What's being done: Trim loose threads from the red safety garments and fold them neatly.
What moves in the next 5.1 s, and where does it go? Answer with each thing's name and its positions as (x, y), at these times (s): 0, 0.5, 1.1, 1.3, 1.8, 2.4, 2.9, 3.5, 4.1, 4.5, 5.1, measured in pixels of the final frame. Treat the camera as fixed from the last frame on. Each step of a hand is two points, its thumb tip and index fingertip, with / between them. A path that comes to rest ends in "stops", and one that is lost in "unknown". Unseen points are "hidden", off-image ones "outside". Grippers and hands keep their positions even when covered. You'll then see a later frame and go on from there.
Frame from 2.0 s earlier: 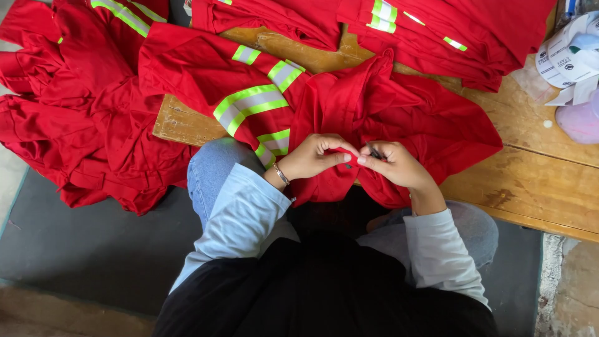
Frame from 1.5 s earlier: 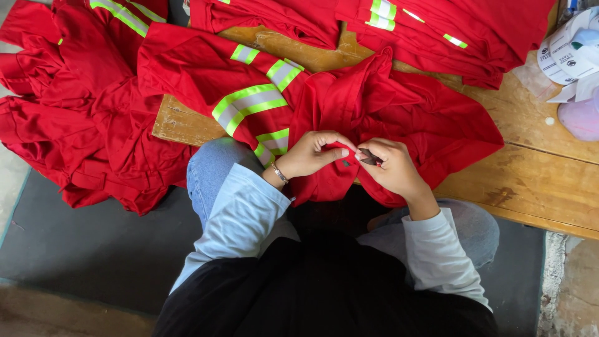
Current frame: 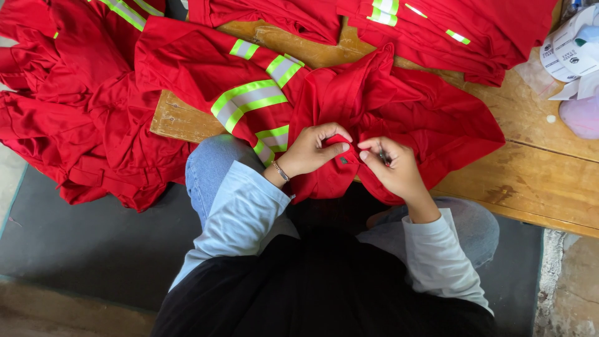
red safety trousers with reflective stripes: (328, 110) (327, 109) (328, 108) (327, 109) (326, 108) (326, 109) (327, 107) (327, 110) (337, 113) (339, 107) (332, 104)
small black thread snips: (382, 156) (385, 154) (363, 163) (359, 159) (358, 157) (359, 160) (361, 163) (385, 157) (410, 147) (405, 141) (398, 135)
left hand: (348, 145)/(353, 139) (345, 151)/(347, 147) (342, 147)/(340, 149) (343, 147)/(339, 149) (348, 148)/(342, 149) (343, 147)/(342, 156) (341, 148)/(341, 159) (345, 143)/(343, 134) (321, 108)/(320, 104) (314, 99)/(309, 90) (358, 136)/(359, 137)
right hand: (362, 154)/(362, 149) (369, 150)/(375, 148) (352, 168)/(362, 159) (347, 162)/(357, 153) (346, 160)/(354, 153) (349, 163)/(356, 157) (351, 162)/(356, 159) (367, 152)/(370, 135) (395, 138)/(397, 130) (382, 150)/(397, 124) (391, 139)/(396, 126)

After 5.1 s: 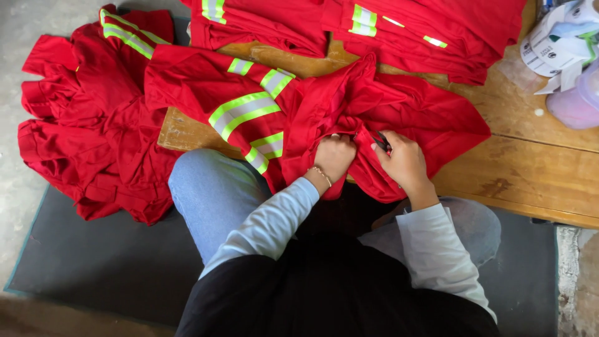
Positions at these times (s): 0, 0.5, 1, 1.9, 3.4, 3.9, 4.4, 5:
red safety trousers with reflective stripes: (320, 118) (315, 121) (317, 119) (317, 118) (330, 124) (305, 132) (304, 118) (291, 150)
small black thread snips: (383, 143) (381, 144) (384, 143) (384, 143) (483, 134) (461, 126) (429, 138) (431, 132)
left hand: (347, 147)/(348, 148) (331, 204)/(321, 206) (322, 184)/(324, 182) (331, 194)/(322, 195) (291, 31)/(281, 35) (400, 140)/(405, 91) (374, 28)/(355, 13) (289, 138)/(282, 127)
right hand: (376, 147)/(380, 135) (375, 148)/(379, 136) (376, 146)/(381, 133) (379, 148)/(382, 134) (471, 117)/(467, 115) (438, 125)/(436, 116) (404, 134)/(410, 130) (422, 128)/(425, 132)

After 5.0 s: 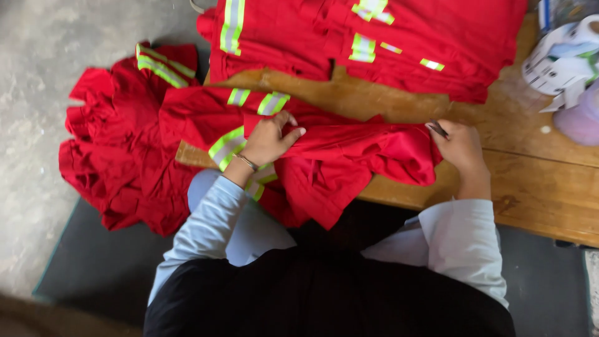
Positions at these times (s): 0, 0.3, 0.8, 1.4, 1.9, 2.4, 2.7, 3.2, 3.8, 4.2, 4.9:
red safety trousers with reflective stripes: (304, 148) (295, 151) (298, 152) (296, 145) (296, 136) stops
small black thread snips: (439, 131) (453, 137) (373, 168) (375, 173) (357, 190) (359, 187) (359, 176) (339, 176) (322, 171) (376, 153) (358, 184)
left hand: (302, 133)/(296, 124) (301, 154)/(292, 149) (301, 153)/(299, 151) (332, 173)/(331, 174) (336, 175)/(335, 168) (337, 165)/(334, 164) (335, 174)/(331, 174) (324, 169)/(326, 171) (311, 160)/(314, 162) (319, 179)/(322, 182) (339, 171)/(337, 166)
right hand: (430, 128)/(434, 132) (451, 120)/(449, 133) (375, 176)/(377, 168) (372, 176)/(377, 166) (349, 192)/(345, 171) (348, 196)/(345, 172) (353, 181)/(348, 163) (340, 183)/(334, 167) (324, 175)/(317, 165) (367, 150)/(363, 131) (349, 191)/(346, 173)

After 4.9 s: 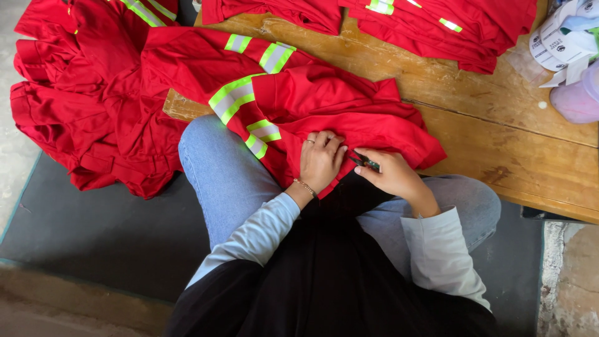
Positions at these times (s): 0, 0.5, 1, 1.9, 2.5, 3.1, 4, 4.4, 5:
small black thread snips: (366, 162) (366, 153) (364, 152) (401, 140) (440, 106) (388, 150) (372, 165) (379, 157) (379, 144)
left hand: (345, 147)/(342, 141) (352, 134)/(347, 114) (352, 133)/(350, 126) (331, 148)/(333, 135) (295, 55)/(302, 49) (282, 106)/(297, 82) (317, 89)/(309, 91) (358, 214)/(347, 206) (353, 190)/(344, 185)
right hand: (356, 169)/(353, 149) (354, 162)/(358, 147) (360, 159)/(362, 148) (376, 148)/(390, 125) (432, 107)/(447, 112) (398, 159)/(396, 147) (380, 173)/(367, 148) (387, 164)/(374, 141) (385, 153)/(379, 127)

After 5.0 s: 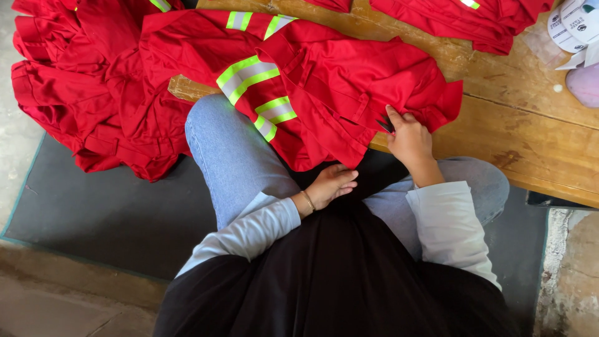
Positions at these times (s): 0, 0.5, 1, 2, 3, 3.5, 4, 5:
red safety trousers with reflective stripes: (304, 82) (306, 79) (303, 79) (311, 89) (315, 82) (313, 75) stops
small black thread snips: (387, 125) (400, 135) (395, 135) (396, 139) (367, 74) (362, 67) (361, 69) (357, 95)
left hand: (359, 172)/(349, 168) (362, 198)/(344, 202) (371, 138)/(369, 139) (297, 57)/(289, 66) (355, 68)/(346, 53) (346, 62)/(344, 53) (349, 65)/(346, 54) (326, 48)/(327, 46)
right hand: (392, 135)/(388, 108) (393, 141)/(398, 120) (389, 142)/(394, 125) (382, 144)/(388, 121) (362, 79)/(367, 67) (355, 79)/(351, 61) (356, 80)/(354, 60) (341, 116)/(354, 76)

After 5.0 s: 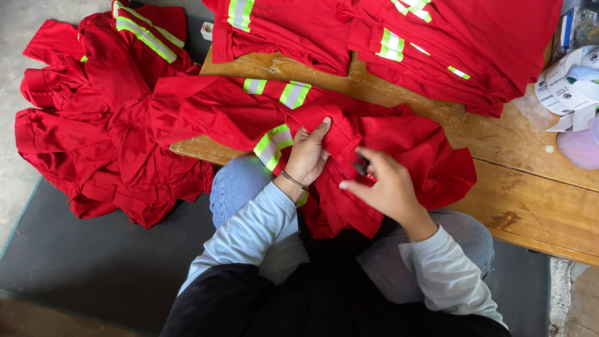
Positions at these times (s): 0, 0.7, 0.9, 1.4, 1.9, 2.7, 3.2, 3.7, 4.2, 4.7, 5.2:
small black thread snips: (362, 167) (419, 141) (411, 158) (422, 157) (430, 161) (448, 121) (367, 163) (380, 153) (382, 151) (455, 151) (463, 151)
left hand: (330, 117)/(331, 113) (350, 136)/(354, 114) (338, 130)/(348, 121) (336, 130)/(317, 147) (322, 112)/(318, 127) (350, 137)/(351, 130) (345, 137)/(346, 125) (344, 137)/(345, 124) (345, 138)/(345, 125) (331, 123)/(329, 110) (304, 104)/(301, 93)
right hand: (346, 186)/(359, 149) (404, 145)/(410, 139) (394, 168)/(404, 168) (401, 168)/(404, 168) (406, 175)/(413, 170) (440, 115)/(456, 103) (364, 168)/(359, 145) (373, 168)/(362, 157) (373, 164)/(363, 153) (442, 138)/(480, 107) (444, 156)/(451, 163)

